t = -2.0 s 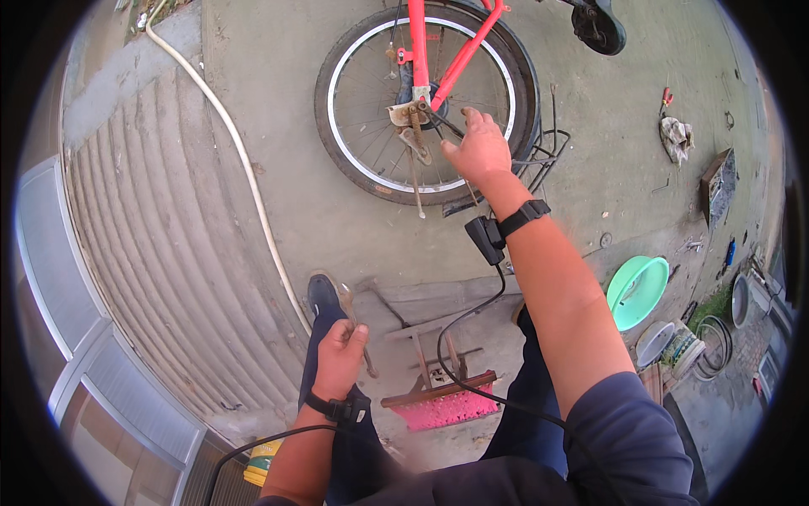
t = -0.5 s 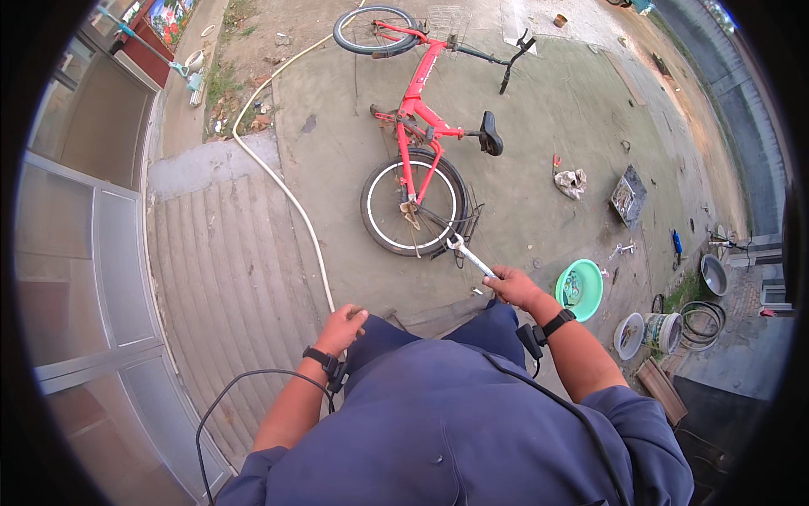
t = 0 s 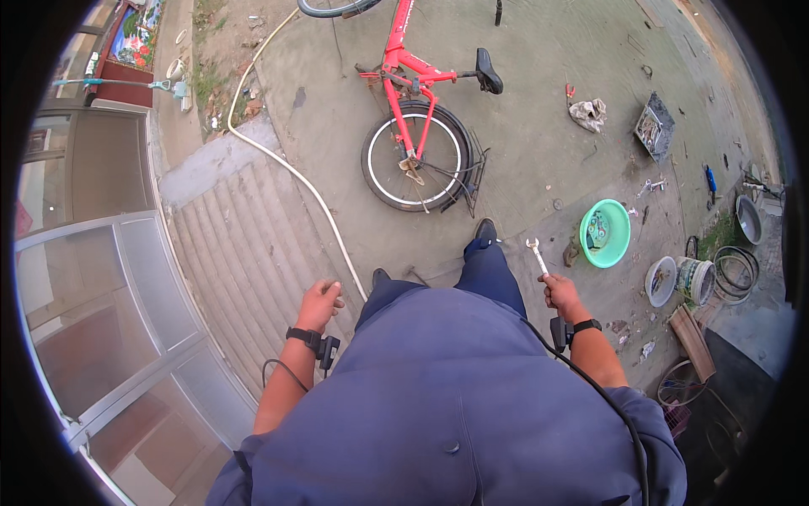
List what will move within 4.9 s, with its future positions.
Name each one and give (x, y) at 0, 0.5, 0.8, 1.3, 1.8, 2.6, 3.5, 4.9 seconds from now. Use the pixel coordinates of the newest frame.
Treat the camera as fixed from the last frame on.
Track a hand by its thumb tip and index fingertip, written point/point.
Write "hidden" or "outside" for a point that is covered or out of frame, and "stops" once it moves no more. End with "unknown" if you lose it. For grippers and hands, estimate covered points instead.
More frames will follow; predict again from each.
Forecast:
metal combination wrench: (540, 259) (532, 193) (453, 200) (483, 213) (444, 204) (393, 158) (373, 109) hidden
left hand: (337, 284)/(338, 284) (317, 254)/(320, 258) (276, 209)/(280, 214) (288, 166)/(290, 173) (287, 69)/(287, 77) (289, 13)/(286, 19) (295, 2)/(277, 14) outside
right hand: (544, 275)/(538, 283) (541, 208)/(534, 220) (461, 218)/(463, 229) (470, 231)/(468, 235) (427, 204)/(423, 201) (384, 147)/(387, 147) (383, 116)/(386, 111) (405, 119)/(402, 113)

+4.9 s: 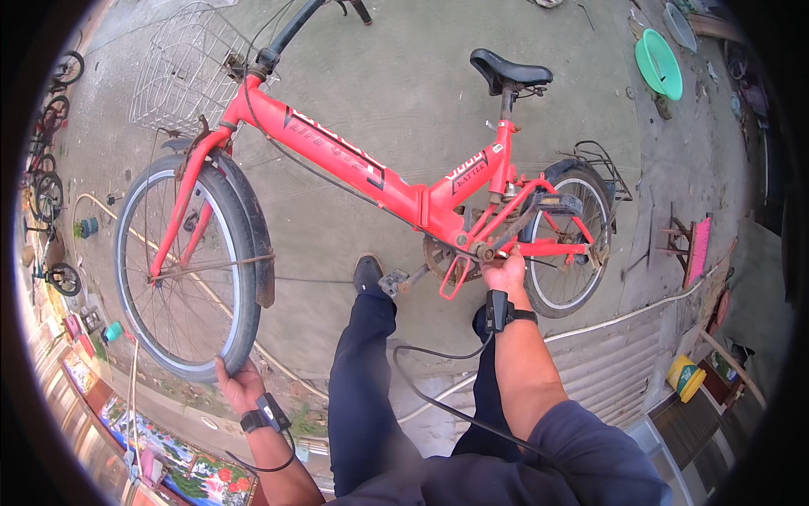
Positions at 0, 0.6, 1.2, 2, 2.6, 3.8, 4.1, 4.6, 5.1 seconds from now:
red folding bicycle: (411, 202) (391, 207) (384, 211) (368, 251) (378, 240) (404, 231) stops
metal combination wrench: hidden hidden hidden (533, 341) (539, 355) (552, 389) (589, 385) (641, 345) (619, 285)
left hand: (213, 357)/(218, 349) (157, 372)/(156, 345) (116, 370)/(100, 329) (87, 275)/(87, 248) (69, 272)/(75, 232) (388, 391)/(377, 372) (449, 393)/(436, 375) (516, 381)/(505, 364) (555, 338)/(527, 324)
right hand: (518, 239)/(500, 236) (504, 233)/(497, 222) (515, 236)/(511, 230) (533, 334)/(534, 314) (530, 353)/(531, 336) (547, 394)/(543, 389) (584, 389)/(583, 384) (638, 356)/(636, 349) (614, 298)/(610, 295)

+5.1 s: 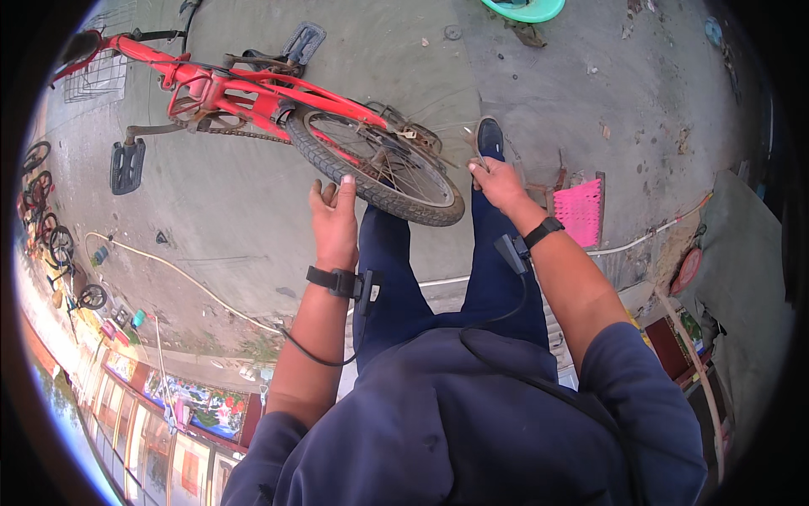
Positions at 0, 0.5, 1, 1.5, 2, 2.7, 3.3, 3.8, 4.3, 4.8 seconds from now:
red folding bicycle: (234, 95) (281, 94) (279, 89) (278, 87) (280, 87) (281, 87) (286, 87) (288, 96) (291, 104) (294, 103)
metal combination wrench: (477, 151) (439, 154) (441, 152) (446, 151) (475, 161) (466, 160) (444, 121) (449, 98) (423, 84) (416, 95)
left hand: (342, 179)/(324, 179) (357, 178)/(332, 175) (362, 182)/(330, 179) (367, 179)/(335, 176) (367, 177)/(334, 174) (367, 176)/(335, 173) (368, 175)/(335, 173) (376, 172)/(344, 168) (384, 163)/(344, 165) (384, 167)/(342, 170)
right hand: (469, 166)/(470, 170) (436, 160)/(437, 159) (441, 155)/(443, 155) (453, 157)/(453, 155) (478, 168)/(478, 166) (471, 166)/(471, 165) (457, 127)/(450, 120) (447, 97)/(433, 93) (412, 87)/(422, 96) (406, 96)/(414, 102)

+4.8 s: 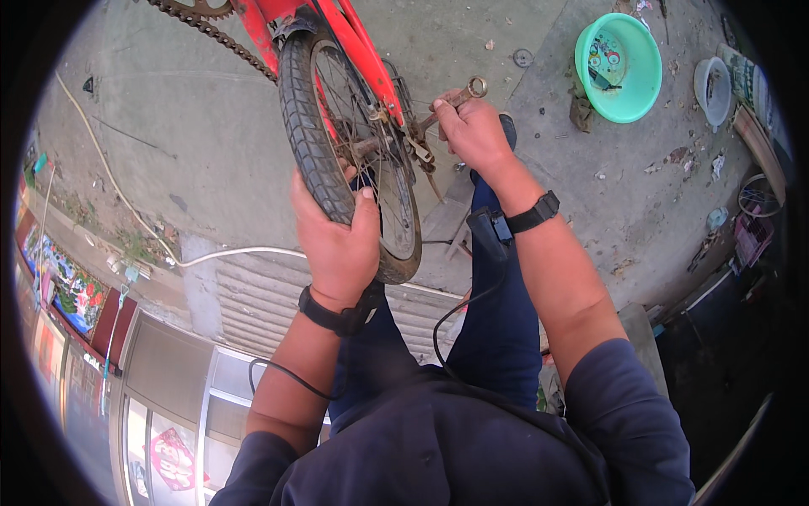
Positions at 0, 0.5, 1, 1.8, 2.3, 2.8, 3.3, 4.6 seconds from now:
red folding bicycle: (310, 38) (306, 40) (307, 37) outside outside stops
metal combination wrench: (447, 108) (437, 78) (425, 72) (594, 208) (617, 263) (630, 302) (679, 278) (712, 141)
left hand: (365, 192)/(310, 159) (369, 195)/(310, 160) (369, 197)/(311, 160) (325, 187)/(273, 175) (330, 309)/(271, 290) (380, 341)/(331, 321) (493, 349)/(449, 336) (564, 353)/(524, 358)
right hand: (437, 102)/(439, 111) (425, 72)/(434, 85) (412, 75)/(420, 91) (598, 204)/(585, 194) (613, 264)/(609, 254) (625, 309)/(628, 291) (679, 284)/(682, 268) (714, 153)/(707, 145)

